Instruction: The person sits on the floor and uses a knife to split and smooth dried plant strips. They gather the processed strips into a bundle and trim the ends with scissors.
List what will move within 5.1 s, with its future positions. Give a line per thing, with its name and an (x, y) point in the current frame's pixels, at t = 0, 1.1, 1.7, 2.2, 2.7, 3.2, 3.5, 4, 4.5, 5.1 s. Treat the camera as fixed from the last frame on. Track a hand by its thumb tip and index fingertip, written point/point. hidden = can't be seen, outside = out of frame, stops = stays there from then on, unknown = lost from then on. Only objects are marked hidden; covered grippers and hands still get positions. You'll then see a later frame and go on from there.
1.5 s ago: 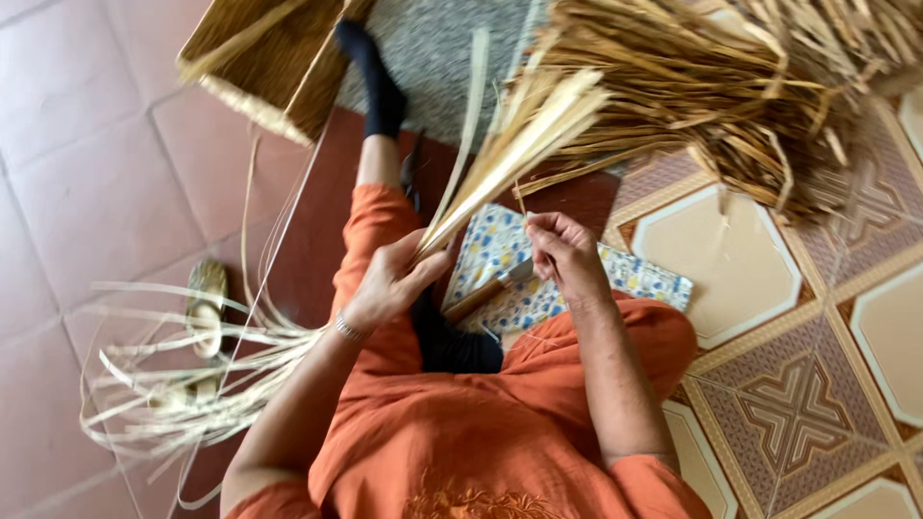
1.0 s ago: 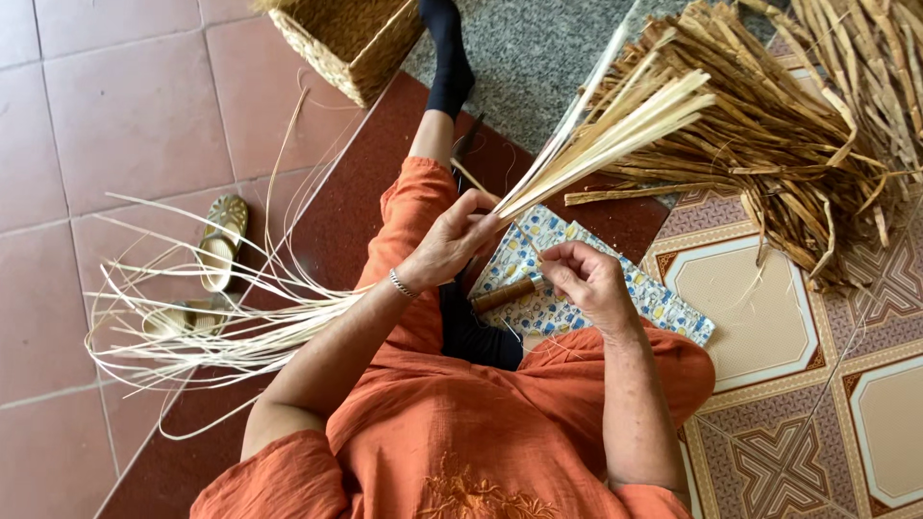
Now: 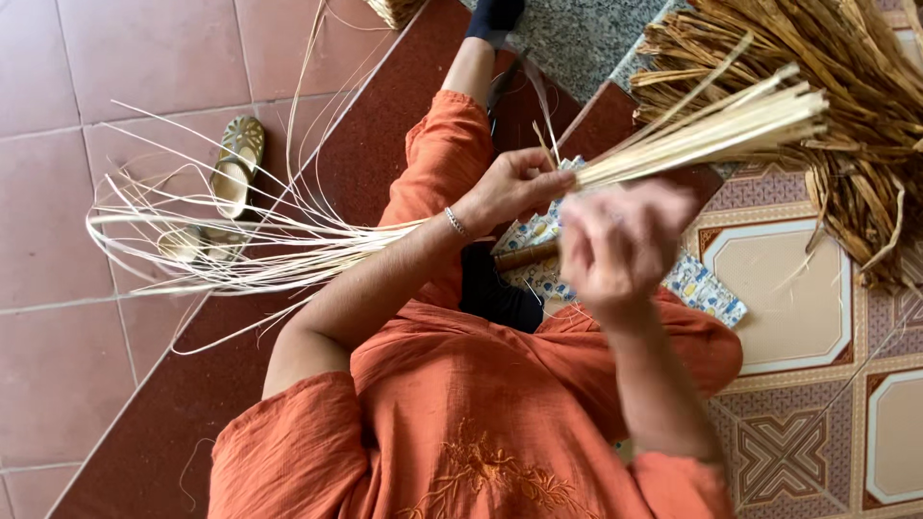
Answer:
bundle of pale plant strips: (498, 206) (501, 214) (495, 217) (492, 216) (494, 216) (496, 217) (499, 217) (502, 220) (513, 236) (509, 240)
single thin plant strip: (548, 130) (502, 114) (481, 140) (481, 129) (458, 128) (457, 129) (463, 122) (474, 120) (539, 120) (537, 95)
left hand: (569, 176)/(560, 188) (560, 189)/(561, 193) (557, 180)/(556, 185) (553, 183)/(557, 189) (551, 197)/(553, 198) (552, 201)/(551, 204) (554, 204)/(554, 208) (560, 205)/(561, 209) (572, 216)/(568, 213) (572, 204)/(564, 206)
right hand: (565, 194)/(560, 203) (554, 212)/(543, 216) (532, 227)/(532, 224) (501, 239)/(497, 238) (606, 209)/(605, 217) (672, 176)/(693, 166) (747, 166)/(742, 175) (788, 204)/(788, 219) (594, 225)/(584, 208) (574, 231)/(570, 228)

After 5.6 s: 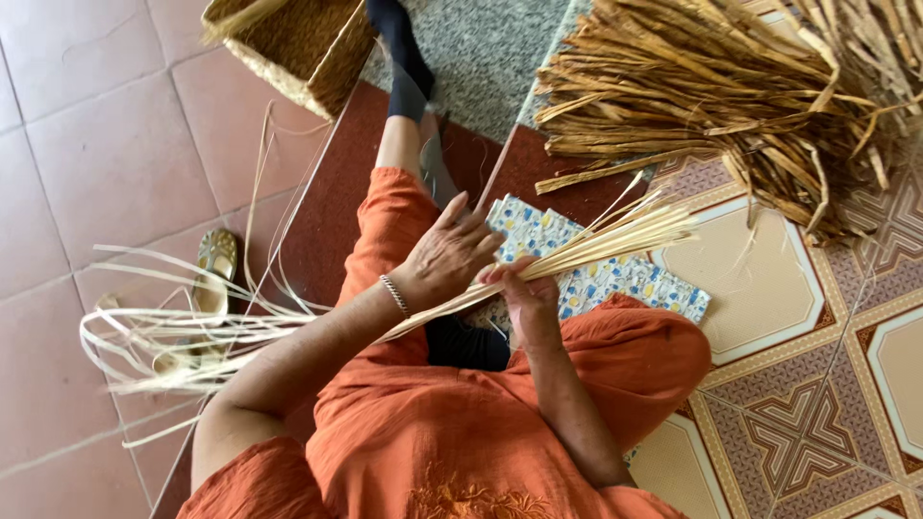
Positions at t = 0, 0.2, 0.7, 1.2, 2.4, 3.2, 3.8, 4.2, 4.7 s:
bundle of pale plant strips: (447, 307) (444, 307) (437, 313) (440, 316) (428, 312) (431, 310) (432, 311) (441, 311) (428, 304)
single thin plant strip: (388, 193) (367, 210) (382, 239) (372, 258) hidden (375, 257) (354, 275) (362, 274) (371, 272)
left hand: (493, 262)/(507, 236) (484, 264)/(490, 247) (468, 289)/(467, 288) (462, 264)/(465, 261) (490, 278)/(487, 278) (475, 268)/(470, 262) (465, 298)/(464, 292) (505, 275)/(482, 272) (477, 301)/(478, 294)
right hand: (506, 270)/(501, 277) (504, 270)/(499, 278) (496, 282)/(495, 286) (495, 280)/(493, 281) (493, 283)/(491, 282) (491, 282)/(487, 278) (485, 285)/(481, 276) (481, 291)/(485, 276) (498, 271)/(504, 266)

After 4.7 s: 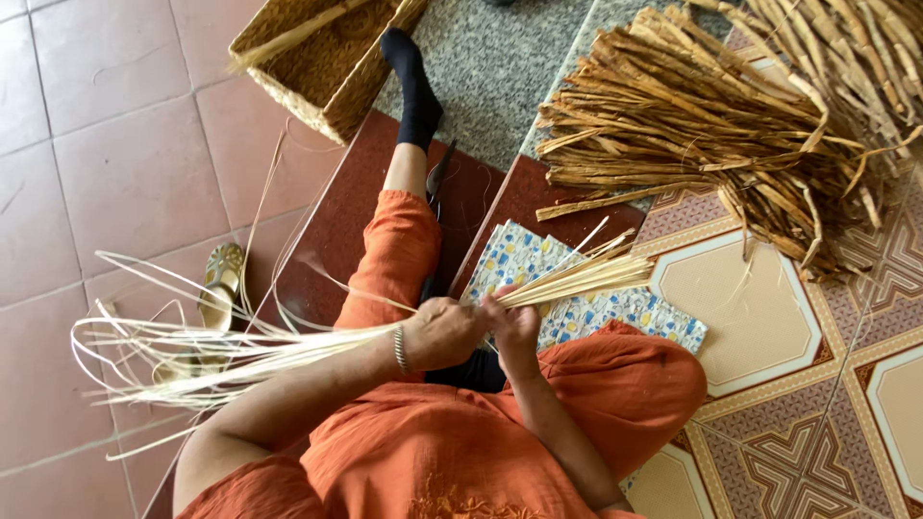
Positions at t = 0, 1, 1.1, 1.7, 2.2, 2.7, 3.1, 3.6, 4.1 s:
bundle of pale plant strips: (421, 329) (382, 269) (371, 263) (355, 258) (349, 263) (364, 261) stops
black scissors: (437, 179) (437, 179) (437, 179) (436, 186) (427, 182) (424, 296) (389, 304) (383, 288) (422, 293)
left hand: (469, 327)/(470, 320) (404, 245)/(403, 244) (388, 241)/(387, 242) (363, 247)/(363, 246) (362, 249)/(366, 253) (383, 244)/(384, 246) (389, 247)/(387, 252) (393, 249)/(388, 254) (391, 245)/(388, 237)
right hand: (489, 298)/(496, 294) (497, 302)/(505, 306) (487, 291)/(492, 293) (430, 231)/(439, 225) (450, 202)/(463, 193) (475, 339)/(463, 311) (454, 333)/(437, 329) (442, 317)/(429, 319) (476, 310)/(456, 306)

